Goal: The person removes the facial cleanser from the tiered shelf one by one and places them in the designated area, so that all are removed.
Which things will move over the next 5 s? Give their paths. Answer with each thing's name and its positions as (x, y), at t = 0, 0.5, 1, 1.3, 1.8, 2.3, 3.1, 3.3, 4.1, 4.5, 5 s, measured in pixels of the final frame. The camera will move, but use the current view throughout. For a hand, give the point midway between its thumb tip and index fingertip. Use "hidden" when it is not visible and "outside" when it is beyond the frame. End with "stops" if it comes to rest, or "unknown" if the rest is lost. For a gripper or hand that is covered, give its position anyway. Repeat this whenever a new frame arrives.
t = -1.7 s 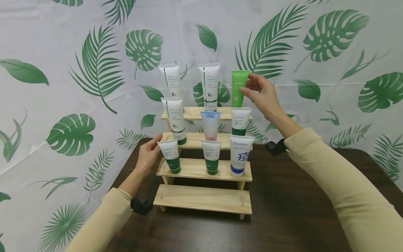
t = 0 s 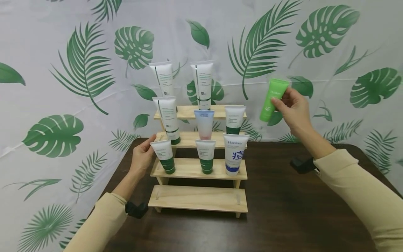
lime green cleanser tube: (272, 102) (279, 140) (272, 161) (271, 166) (270, 168) stops
right hand: (274, 96) (282, 131) (275, 151) (273, 156) (272, 158) (272, 160) (271, 161) (271, 161) (274, 161) (276, 156) (276, 131)

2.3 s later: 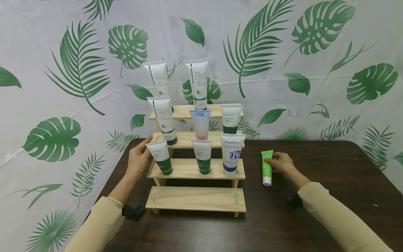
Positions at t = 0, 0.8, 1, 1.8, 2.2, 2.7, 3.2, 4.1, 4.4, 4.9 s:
right hand: (270, 158) (269, 159) (269, 159) (271, 159) (274, 154) (274, 129) (261, 93) (217, 70) (210, 70) (205, 72)

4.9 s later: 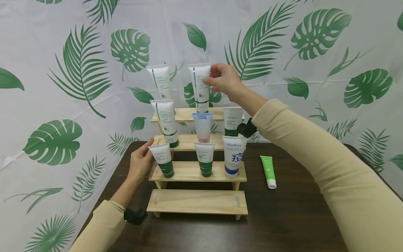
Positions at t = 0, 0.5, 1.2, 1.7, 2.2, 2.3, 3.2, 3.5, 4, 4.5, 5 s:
tall white tube with green cap: (201, 90) (201, 90) (207, 85) (233, 79) (276, 102) (287, 113) (292, 168) (291, 171) stops
right hand: (207, 75) (206, 77) (213, 73) (240, 67) (285, 88) (294, 101) (297, 154) (295, 157) (294, 159) stops

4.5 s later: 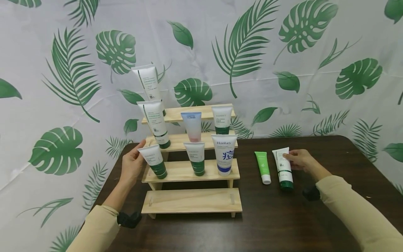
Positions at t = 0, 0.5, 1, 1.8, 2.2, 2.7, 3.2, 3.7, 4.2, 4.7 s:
right hand: (288, 155) (287, 155) (287, 156) (290, 157) (294, 144) (282, 99) (230, 65) (178, 65) (159, 73) (153, 75)

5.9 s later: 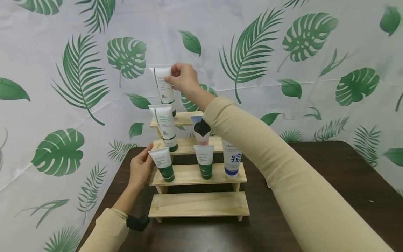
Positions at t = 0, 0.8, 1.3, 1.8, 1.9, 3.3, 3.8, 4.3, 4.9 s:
tall white tube with green cap: (166, 90) (203, 66) (258, 68) (298, 112) (307, 121) hidden (317, 170) (317, 169) (320, 169)
right hand: (169, 77) (210, 48) (264, 51) (302, 96) (310, 106) unknown

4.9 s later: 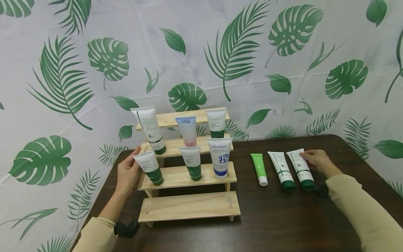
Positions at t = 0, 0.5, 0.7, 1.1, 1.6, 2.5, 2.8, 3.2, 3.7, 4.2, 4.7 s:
short white and green tube: (217, 125) (217, 125) (217, 125) (217, 125) (217, 125) (217, 125) (217, 125) (217, 125) (229, 120) (265, 119) (300, 131)
right hand: (305, 154) (307, 156) (308, 154) (301, 133) (261, 114) (227, 115) (223, 117) (223, 119) (236, 114) (272, 112) (308, 120)

